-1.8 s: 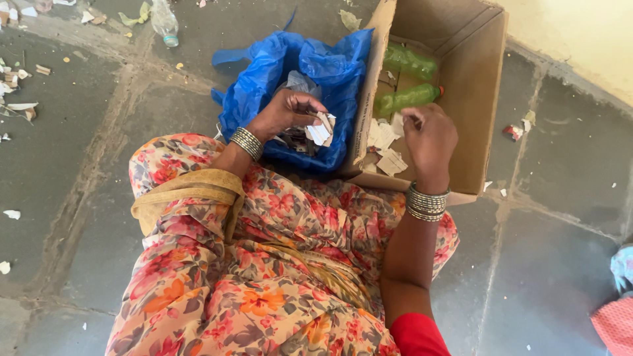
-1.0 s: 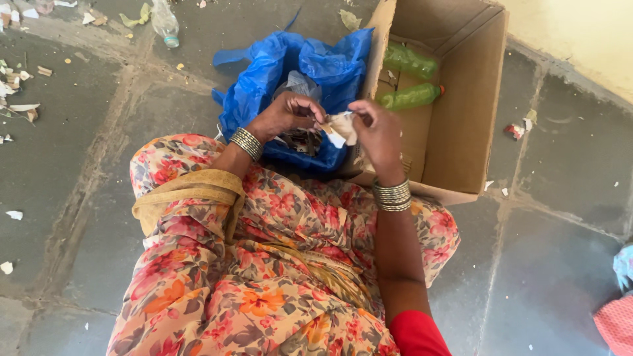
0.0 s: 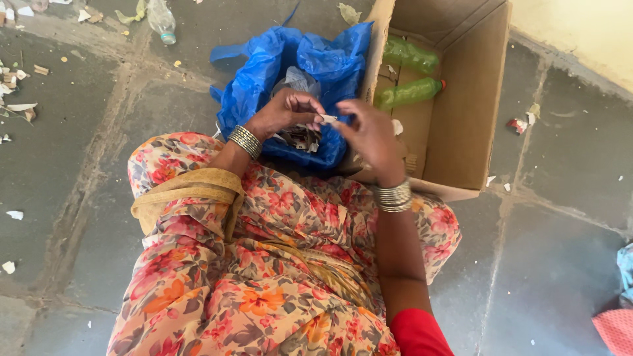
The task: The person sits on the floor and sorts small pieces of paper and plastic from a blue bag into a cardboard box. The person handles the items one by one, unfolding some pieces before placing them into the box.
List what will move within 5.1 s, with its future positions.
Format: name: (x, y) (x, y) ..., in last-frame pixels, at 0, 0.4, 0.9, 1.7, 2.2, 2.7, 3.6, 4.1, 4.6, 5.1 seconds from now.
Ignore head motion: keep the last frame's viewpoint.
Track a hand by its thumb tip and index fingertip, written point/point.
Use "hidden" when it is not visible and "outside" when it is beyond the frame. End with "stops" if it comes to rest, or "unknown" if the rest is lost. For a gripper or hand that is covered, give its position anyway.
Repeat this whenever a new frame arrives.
small tan cardboard sliver: (329, 119) (392, 102) hidden hidden hidden hidden hidden hidden hidden hidden
small white paper strip: hidden hidden hidden (319, 107) (368, 102) hidden hidden hidden hidden hidden
bunch of white and brown paper scraps: hidden hidden hidden (315, 117) (319, 116) (323, 116) (321, 114) (322, 121) (318, 111) (307, 92)
left hand: (318, 117)/(323, 116) (308, 136)/(324, 117) (306, 151)/(311, 143) (315, 110)/(316, 113) (317, 108)/(309, 117) (318, 108)/(323, 113) (317, 107)/(324, 108) (318, 114)/(326, 114) (316, 104)/(321, 105) (302, 79)/(307, 88)
right hand: (338, 121)/(342, 107) (390, 107)/(393, 96) (396, 106)/(402, 94) (321, 127)/(323, 102) (361, 102)/(358, 99) (337, 115)/(342, 104) (394, 112)/(399, 106) (336, 114)/(336, 105) (419, 93)/(418, 88) (389, 92)/(389, 85)

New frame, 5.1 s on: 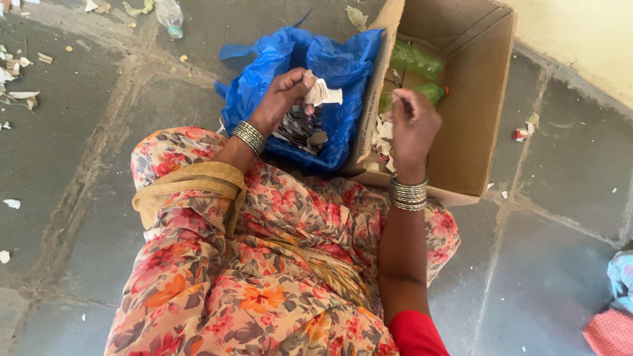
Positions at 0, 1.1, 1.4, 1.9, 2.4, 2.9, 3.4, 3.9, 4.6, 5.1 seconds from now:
bunch of white and brown paper scraps: (315, 93) (317, 101) (318, 102) (326, 115) (325, 112) (327, 113) (328, 117) (407, 98) hidden hidden
torn white paper piece: (332, 96) (335, 107) (402, 84) hidden hidden hidden hidden hidden hidden hidden
small white paper square: hidden hidden hidden (332, 116) (408, 110) hidden hidden hidden hidden hidden
beige paper scrap: hidden hidden hidden hidden hidden hidden hidden hidden (327, 106) (354, 109)
left hand: (311, 80)/(315, 89) (313, 88)/(321, 97) (314, 88)/(319, 99) (322, 108)/(330, 109) (322, 108)/(333, 104) (321, 112)/(325, 106) (323, 116)/(325, 115) (323, 147)/(329, 143) (318, 125)/(324, 124) (320, 130)/(326, 129)
right hand: (398, 96)/(398, 89) (334, 132)/(333, 120) (405, 109)/(403, 99) (351, 112)/(358, 112) (411, 107)/(412, 113) (343, 114)/(346, 116) (376, 113)/(385, 119) (404, 106)/(410, 111) (358, 113)/(364, 111) (366, 112)/(368, 112)

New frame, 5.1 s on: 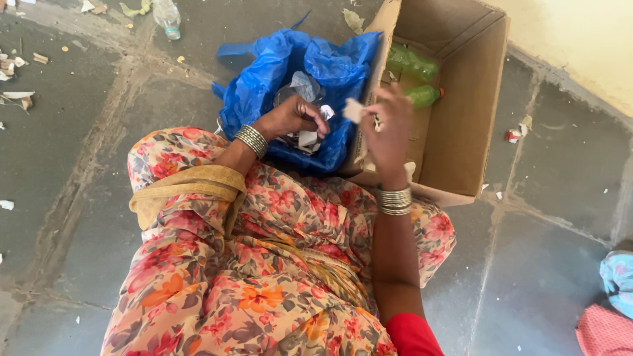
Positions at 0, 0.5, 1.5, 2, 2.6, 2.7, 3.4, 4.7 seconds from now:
left hand: (319, 132)/(325, 131) (321, 136)/(325, 136) (315, 113)/(323, 103) (307, 152)/(314, 142) (300, 144)/(304, 139) (302, 141)/(307, 135) (321, 112)/(326, 111) (317, 98)/(325, 106)
right hand: (365, 114)/(367, 115) (344, 117)/(353, 115) (330, 112)/(334, 108) (402, 115)/(415, 103) (386, 116)/(397, 103) (384, 115)/(395, 102) (374, 113)/(381, 117) (300, 129)/(319, 116)

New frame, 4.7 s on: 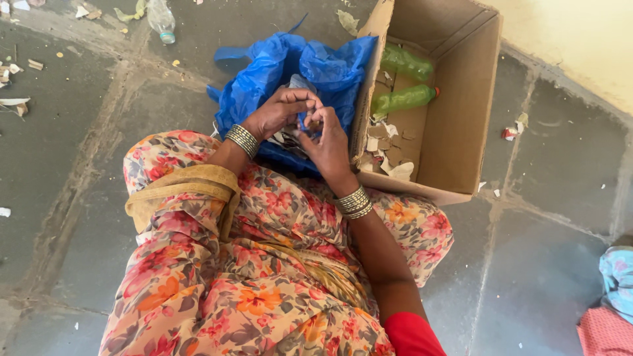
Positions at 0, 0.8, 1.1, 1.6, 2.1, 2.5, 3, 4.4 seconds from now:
blue and yellow plastic wrapper strip: (303, 122) (408, 115) (374, 146) stops
large white paper piece: hidden hidden hidden (302, 130) (311, 124) (318, 127) stops
brown paper piece: hidden hidden hidden hidden (328, 98) (331, 106) (381, 109) hidden
left hand: (312, 101)/(320, 108) (293, 123)/(296, 97) (287, 129)/(287, 126) (309, 115)/(303, 114) (316, 107)/(320, 110) (319, 125)/(324, 117) (318, 124)/(323, 115) (318, 132)/(324, 127)
right hand: (296, 131)/(315, 118) (407, 121)/(412, 113) (384, 135)/(394, 117) (372, 112)/(374, 105) (329, 119)/(334, 108) (341, 115)/(341, 109) (397, 105)/(397, 99) (331, 118)/(335, 115)

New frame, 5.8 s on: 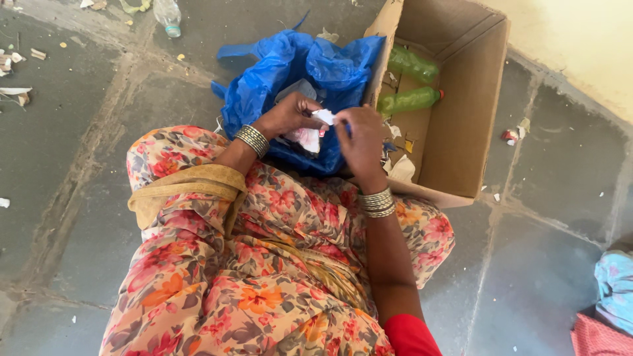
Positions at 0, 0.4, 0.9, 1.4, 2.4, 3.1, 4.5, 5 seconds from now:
large white paper piece: (324, 117) (395, 121) hidden hidden hidden hidden hidden hidden
pink and white wrapper: (307, 138) (306, 134) (304, 137) (307, 138) (310, 127) (312, 127) (313, 119) hidden
left hand: (323, 128)/(328, 124) (323, 125)/(327, 121) (320, 126)/(324, 122) (323, 128)/(323, 122) (319, 108)/(319, 107) (322, 108)/(323, 113) (324, 92)/(326, 99) (299, 138)/(312, 129)
right hand: (337, 117)/(341, 117) (396, 116)/(406, 112) (361, 129)/(372, 96) (346, 114)/(350, 103) (318, 143)/(327, 122) (335, 121)/(339, 120) (322, 127)/(320, 116) (426, 112)/(448, 98)

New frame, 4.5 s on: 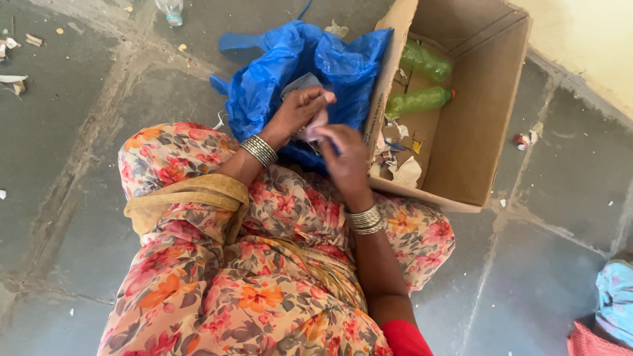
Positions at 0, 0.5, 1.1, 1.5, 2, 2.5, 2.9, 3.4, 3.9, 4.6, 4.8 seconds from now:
white lined paper piece: hidden hidden (329, 100) (335, 106) (362, 111) (375, 129) (385, 142) (385, 142) hidden hidden hidden
narrow white paper scrap: hidden hidden (332, 126) (411, 118) hidden hidden hidden hidden hidden hidden hidden
small cream paper scrap: hidden hidden hidden (338, 137) (339, 148) (334, 130) (416, 116) hidden hidden hidden hidden
left hand: (327, 98)/(330, 104) (301, 143)/(314, 133) (329, 111)/(333, 112) (333, 110)/(340, 115) (336, 119)/(344, 125) (319, 85)/(342, 105) (328, 127)/(329, 108) (319, 123)/(315, 123) (335, 114)/(339, 114) (335, 116)/(337, 116) (336, 116)/(340, 120)
right hand: (325, 136)/(323, 125) (432, 123)/(456, 110) (362, 127)/(370, 115) (423, 129)/(428, 121) (385, 126)/(385, 126) (350, 135)/(365, 130) (412, 125)/(419, 123) (403, 126)/(412, 114) (345, 135)/(350, 120) (371, 128)/(379, 120) (347, 132)/(352, 122)

